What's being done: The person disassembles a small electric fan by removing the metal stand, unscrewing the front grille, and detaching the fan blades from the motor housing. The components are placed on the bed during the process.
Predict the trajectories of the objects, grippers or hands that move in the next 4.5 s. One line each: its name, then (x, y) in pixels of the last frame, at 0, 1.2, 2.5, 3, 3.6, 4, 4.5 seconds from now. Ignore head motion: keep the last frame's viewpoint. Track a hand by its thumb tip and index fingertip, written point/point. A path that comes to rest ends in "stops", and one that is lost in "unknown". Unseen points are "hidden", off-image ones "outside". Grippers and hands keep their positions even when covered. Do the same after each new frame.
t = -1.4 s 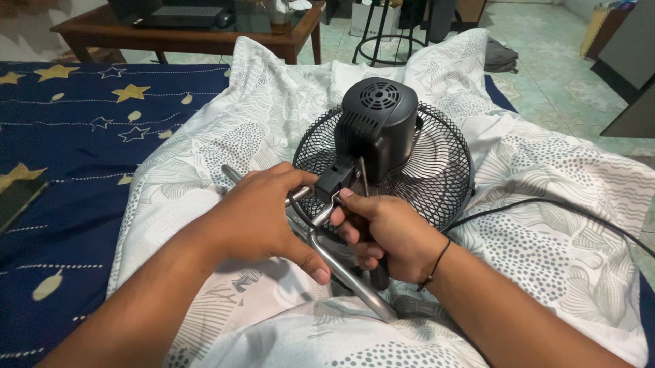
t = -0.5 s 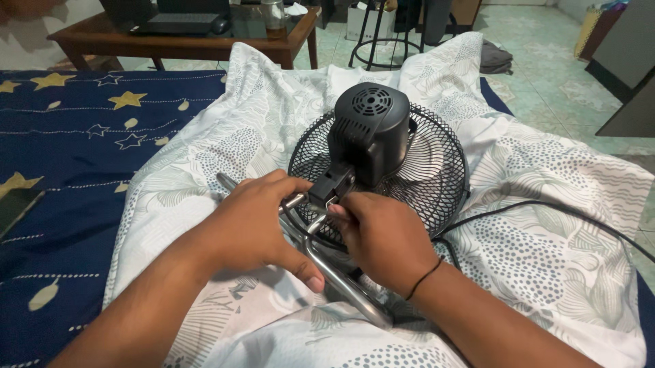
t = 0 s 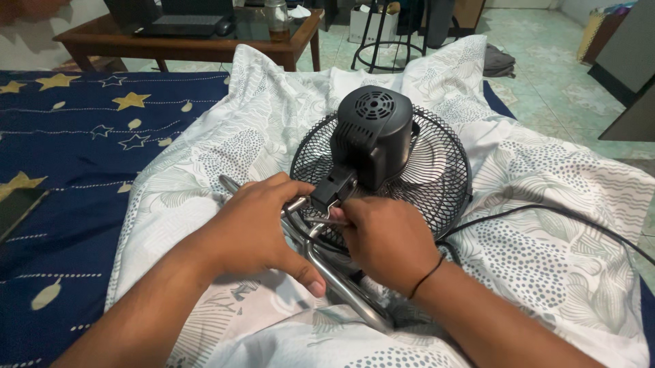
black-handled screwdriver: (332, 222) (334, 224) (361, 196) (370, 202) (374, 218) (377, 202) (377, 201)
right hand: (335, 209)/(342, 231) (335, 216)/(344, 227) (346, 195)/(348, 228) (341, 208)/(347, 215) (347, 195)/(348, 226) (341, 206)/(356, 196) (339, 212)/(354, 203)

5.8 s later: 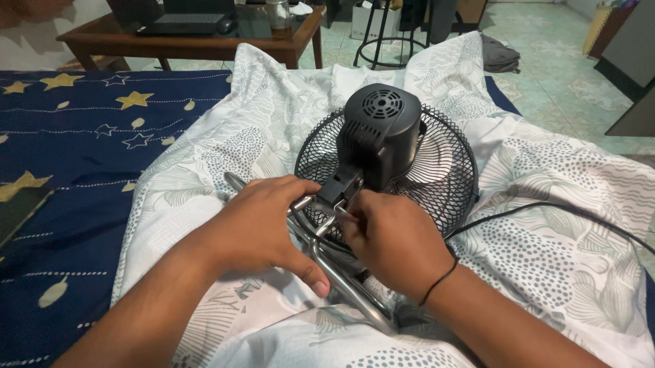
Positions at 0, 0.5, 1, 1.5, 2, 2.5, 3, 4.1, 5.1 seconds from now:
black-handled screwdriver: (348, 216) (373, 227) (367, 216) (413, 247) (396, 251) (407, 250) (411, 260) (399, 237) (410, 239)
left hand: (318, 297)/(317, 189) (353, 184)/(303, 204) (338, 177)/(318, 198) (345, 225)/(307, 198) (345, 218)/(347, 206) (349, 217)/(357, 204) (349, 218)/(357, 205) (341, 212)/(351, 199) (341, 210)/(338, 197)
right hand: (344, 221)/(357, 222) (353, 196)/(350, 217) (351, 222)/(359, 229) (391, 261)/(380, 230) (400, 258)/(387, 230) (410, 251)/(398, 233) (411, 244)/(383, 254) (411, 265)/(399, 242) (411, 254)/(411, 236)

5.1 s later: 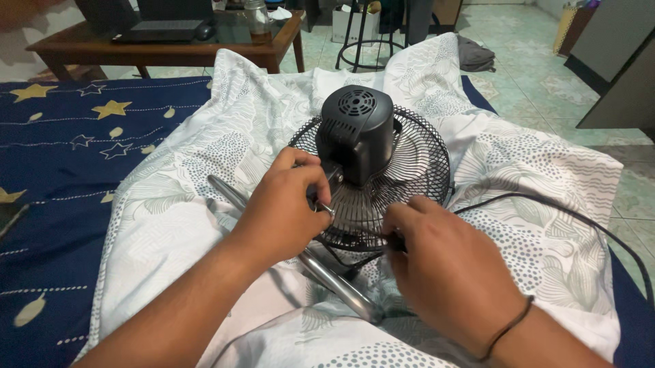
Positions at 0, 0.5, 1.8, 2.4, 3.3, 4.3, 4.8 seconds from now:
black-handled screwdriver: (392, 240) (349, 208) (344, 231) (352, 222) (339, 229) (367, 241) (373, 250)
left hand: (324, 215)/(320, 202) (324, 219)/(306, 169) (319, 236)/(308, 186) (317, 233)/(307, 184) (313, 226)/(305, 183) stops
right hand: (393, 255)/(393, 237) (331, 204)/(332, 231) (324, 225)/(335, 231) (326, 223)/(336, 231) (323, 226)/(333, 230) (337, 218)/(328, 236) (338, 215)/(334, 238)

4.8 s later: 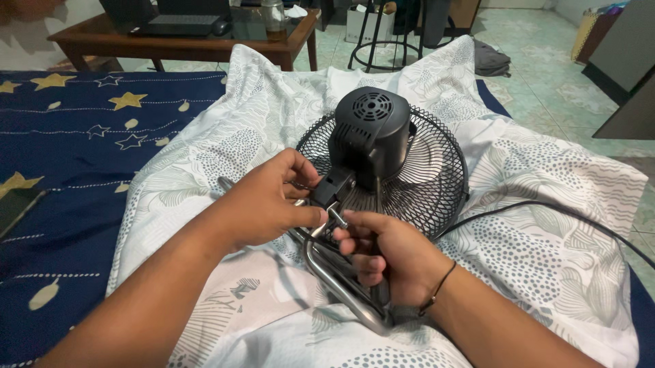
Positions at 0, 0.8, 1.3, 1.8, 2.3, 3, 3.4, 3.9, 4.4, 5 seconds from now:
black electric fan head: (378, 160) (376, 161) (376, 158) (377, 160) (376, 161) (376, 163) (375, 168) (377, 159) (359, 167) (383, 146)
chrome tubular fan stand: (314, 261) (312, 254) (312, 252) (313, 255) (312, 255) (314, 255) (311, 248) (310, 250) (324, 261) (324, 261)
black-handled screwdriver: (381, 250) (368, 240) (369, 227) (373, 232) (372, 225) (366, 224) (431, 207) (489, 151) (451, 161) (490, 119)
left hand: (323, 220)/(314, 182) (318, 206)/(313, 182) (319, 201)/(314, 181) (320, 202)/(313, 189) (320, 204)/(313, 191) (324, 203)/(318, 195) (330, 195)/(320, 165) (320, 212)/(316, 180) (306, 225)/(302, 183) (332, 196)/(317, 192)
right hand: (346, 215)/(342, 237) (337, 211)/(328, 236) (339, 204)/(330, 230) (341, 210)/(332, 237) (345, 206)/(340, 237) (337, 231)/(349, 245) (404, 198)/(395, 208) (448, 148)/(465, 173) (409, 157)/(435, 184) (438, 130)/(468, 142)

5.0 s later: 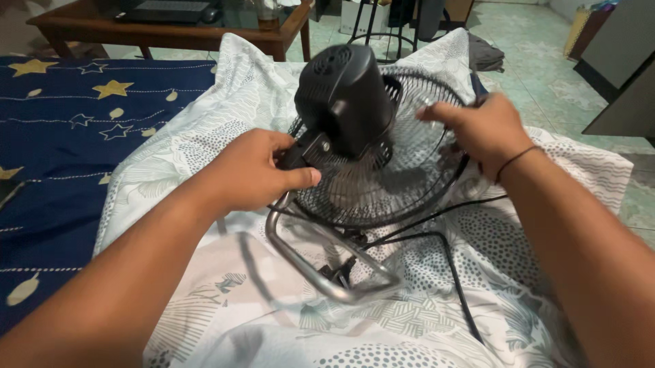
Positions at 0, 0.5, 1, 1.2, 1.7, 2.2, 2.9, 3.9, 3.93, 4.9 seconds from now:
black electric fan head: (366, 128) (370, 116) (372, 65) (365, 97) (361, 105) stops
chrome tubular fan stand: (312, 250) (312, 250) (312, 250) (312, 250) (312, 250) (282, 239) (265, 208) (373, 178) stops
black-handled screwdriver: (478, 102) (469, 64) (475, 25) (450, 79) (427, 118) (435, 137) stops
black power cord with plug: (440, 213) (440, 213) (440, 213) (440, 213) (440, 213) (442, 208) (462, 205) (423, 222) (423, 222) (414, 206)
left hand: (316, 180)/(302, 176) (330, 161)/(324, 149) (333, 91)/(320, 88) (331, 105)/(321, 102) (321, 102)/(299, 81) (266, 210)/(263, 203) (233, 183)/(228, 183) (355, 274)/(346, 239) (356, 274)/(348, 234) (326, 223)/(326, 213)
right hand: (427, 114)/(457, 128) (419, 93)/(451, 90) (418, 38)/(443, 33) (406, 82)/(434, 97) (416, 131)/(429, 114) (357, 235)/(344, 221) (344, 189)/(341, 206) (425, 150)/(407, 168) (426, 150)/(407, 167) (432, 148)/(407, 165)

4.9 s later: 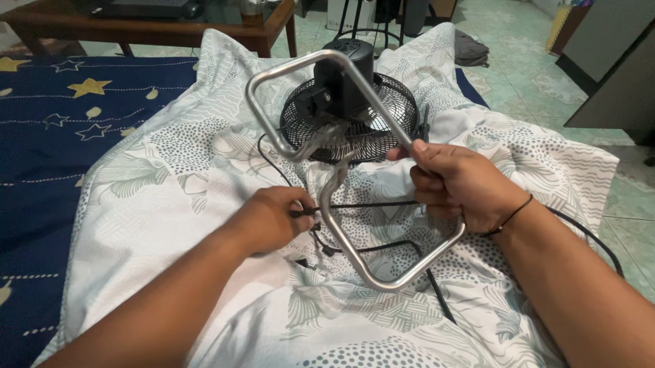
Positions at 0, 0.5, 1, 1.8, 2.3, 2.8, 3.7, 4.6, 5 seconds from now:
chrome tubular fan stand: (355, 172) (280, 193) (246, 184) (242, 181) (242, 185) (238, 178) (237, 187) (219, 176) (186, 161)
black power cord with plug: (399, 203) (412, 203) (412, 203) (412, 203) (412, 203) (412, 203) (417, 208) (418, 206) (414, 203)
left hand: (311, 222)/(310, 212) (214, 164)/(228, 167) (188, 165)/(204, 164) (188, 159)/(203, 166) (190, 158)/(201, 168) (180, 158)/(196, 159) (188, 155)/(196, 165) (163, 154)/(173, 159) (125, 136)/(142, 141)
right hand: (415, 144)/(390, 162) (353, 179)/(333, 194) (326, 253)/(318, 244) (306, 270)/(296, 259) (299, 281)/(284, 266) (335, 241)/(325, 235) (311, 235)/(328, 233) (296, 212)/(300, 221) (284, 254)/(291, 246)

